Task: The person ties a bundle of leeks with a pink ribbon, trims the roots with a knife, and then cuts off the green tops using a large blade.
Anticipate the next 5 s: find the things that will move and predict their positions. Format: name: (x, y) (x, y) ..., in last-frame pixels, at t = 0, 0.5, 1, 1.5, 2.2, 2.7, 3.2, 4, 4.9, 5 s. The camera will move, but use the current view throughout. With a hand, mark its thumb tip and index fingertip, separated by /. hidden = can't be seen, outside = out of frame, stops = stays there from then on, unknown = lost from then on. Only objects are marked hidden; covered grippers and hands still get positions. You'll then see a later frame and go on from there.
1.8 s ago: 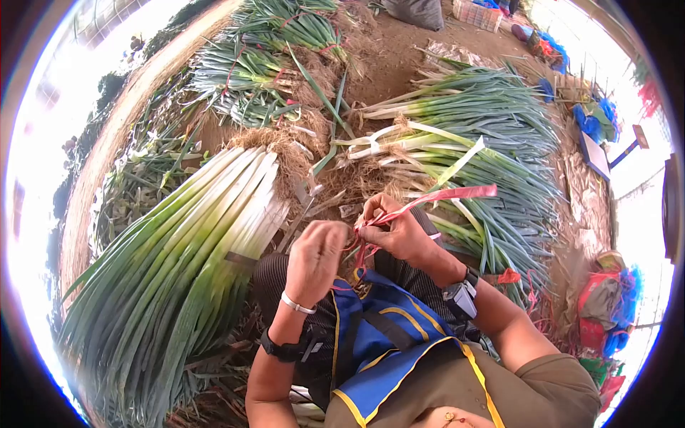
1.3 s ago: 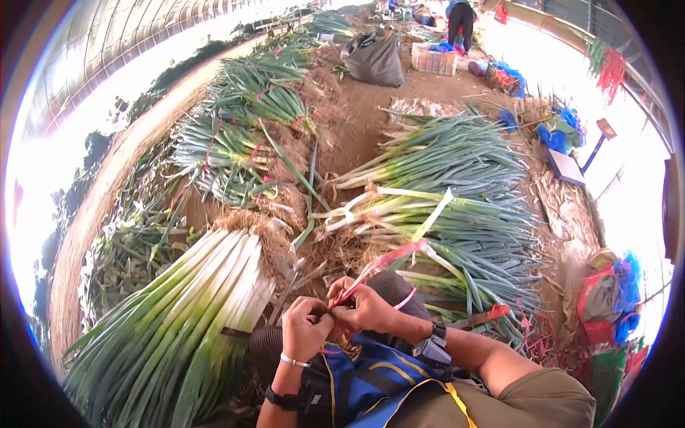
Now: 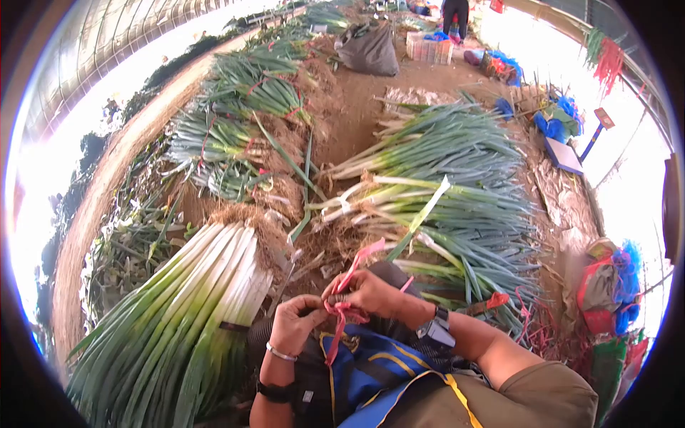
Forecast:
pink ribbon: (340, 304) (342, 299) (349, 295) (353, 292) (361, 297) (367, 310) (367, 304) (304, 306) (310, 303) (311, 303)
large knife with red handle: (479, 307) (479, 307) (479, 307) (479, 307) (479, 307) (479, 307) (479, 307) (457, 327) (450, 342) (450, 341)
left hand: (326, 311)/(327, 307) (320, 328)/(323, 321) (332, 330)/(333, 324) (324, 327)/(329, 324) (317, 330)/(321, 334) (289, 327)/(287, 313) (320, 291)/(325, 294) (266, 306)/(269, 308) (275, 302)/(279, 305) (276, 302)/(280, 304)
right hand: (334, 305)/(326, 301) (339, 272)/(336, 273) (344, 264)/(342, 269) (386, 238)/(376, 242) (407, 223)/(397, 222) (393, 235)/(383, 237) (386, 268)/(375, 261) (474, 323)/(475, 322) (469, 338)/(470, 338) (470, 339)/(470, 340)

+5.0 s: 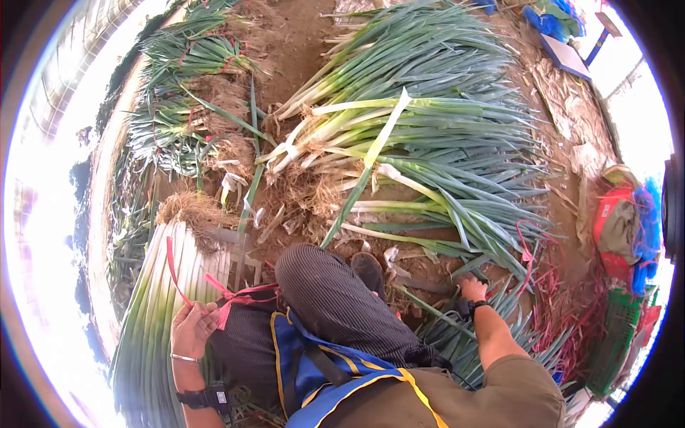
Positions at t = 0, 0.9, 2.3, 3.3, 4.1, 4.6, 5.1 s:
pink ribbon: (227, 300) (234, 295) (222, 308) (244, 298) (190, 290) (190, 279) (382, 153)
large knife with red handle: (441, 288) (482, 228) (280, 323) (448, 288) hidden hidden hidden
left hand: (196, 306)/(201, 307) (207, 306)/(213, 304) (197, 310)/(212, 314) (240, 317)/(216, 286) (177, 305)/(172, 298) (176, 322)/(182, 313) (130, 318)/(128, 313)
right hand: (464, 286)/(465, 285) (501, 270)/(501, 264) (323, 352)/(327, 355) (460, 301)/(457, 290) (191, 282)/(199, 308) (163, 187)/(167, 207) outside

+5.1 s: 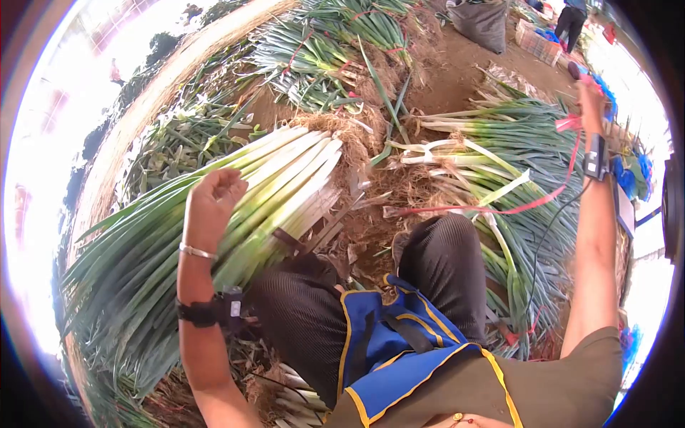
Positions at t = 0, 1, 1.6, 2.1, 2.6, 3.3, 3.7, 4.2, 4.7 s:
pink ribbon: (530, 203) (441, 228) (440, 230) (449, 233) hidden hidden (420, 208) (265, 151) (274, 131)
left hand: (243, 183)/(238, 176) (267, 144)/(263, 149) (266, 151)/(263, 157) (260, 169)/(258, 171) (256, 182)/(254, 183) (252, 178)/(250, 179) (266, 163)/(265, 163) (275, 122)/(271, 120) (271, 119)/(272, 122)
right hand: (578, 79)/(578, 83) (340, 244)/(338, 244) (346, 251)/(345, 251) (348, 253)/(347, 254) (350, 255)/(349, 256) (352, 257)/(351, 258) stops

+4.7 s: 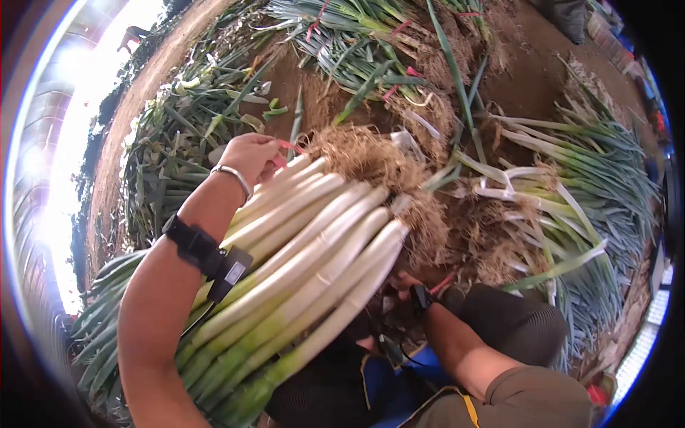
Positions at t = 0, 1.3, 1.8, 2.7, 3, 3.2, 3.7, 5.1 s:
pink ribbon: (287, 150) (301, 140) (300, 142) (299, 145) (298, 143) (295, 142) (294, 143) (295, 136)
left hand: (277, 139)/(280, 144) (304, 135)/(307, 143) (303, 138)/(304, 143) (304, 149)/(304, 151) (302, 147)/(304, 148) (304, 145)/(306, 148) (303, 142)/(305, 145) (305, 142)/(304, 142)

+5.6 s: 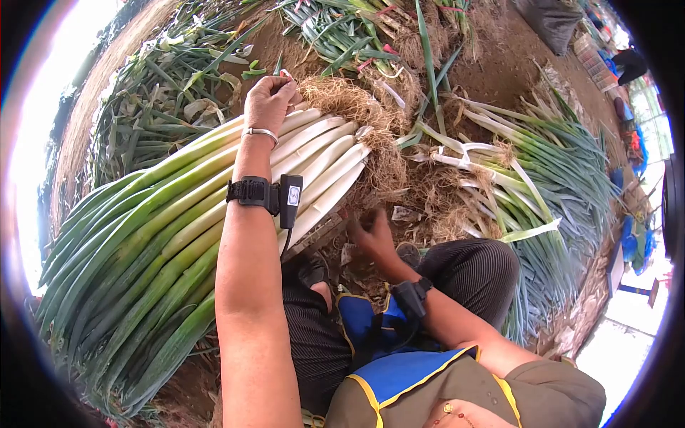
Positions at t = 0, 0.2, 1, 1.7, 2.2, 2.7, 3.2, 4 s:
pink ribbon: (285, 75) (285, 75) (367, 246) (371, 248) (290, 79) (290, 78) (378, 259) (372, 249)
right hand: (348, 230)/(356, 216) (362, 202)/(358, 199) (392, 183)/(393, 194) (371, 220)/(381, 213) (342, 223)/(343, 225) (342, 215)/(349, 208) (347, 207)/(345, 209) (404, 201)/(412, 194)

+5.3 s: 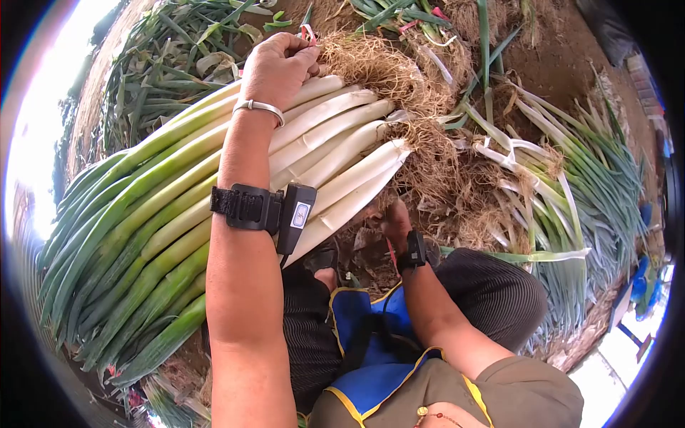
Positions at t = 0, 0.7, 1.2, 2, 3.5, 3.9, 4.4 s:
pink ribbon: (391, 253) (307, 35) (380, 253) (386, 269) (311, 34) (310, 35) (366, 250)
right hand: (378, 203)/(372, 204) (352, 226)/(358, 220) (424, 213)/(414, 225) (369, 196)/(373, 207) (371, 215)/(385, 212) (375, 215)/(388, 209) (378, 215)/(380, 220)

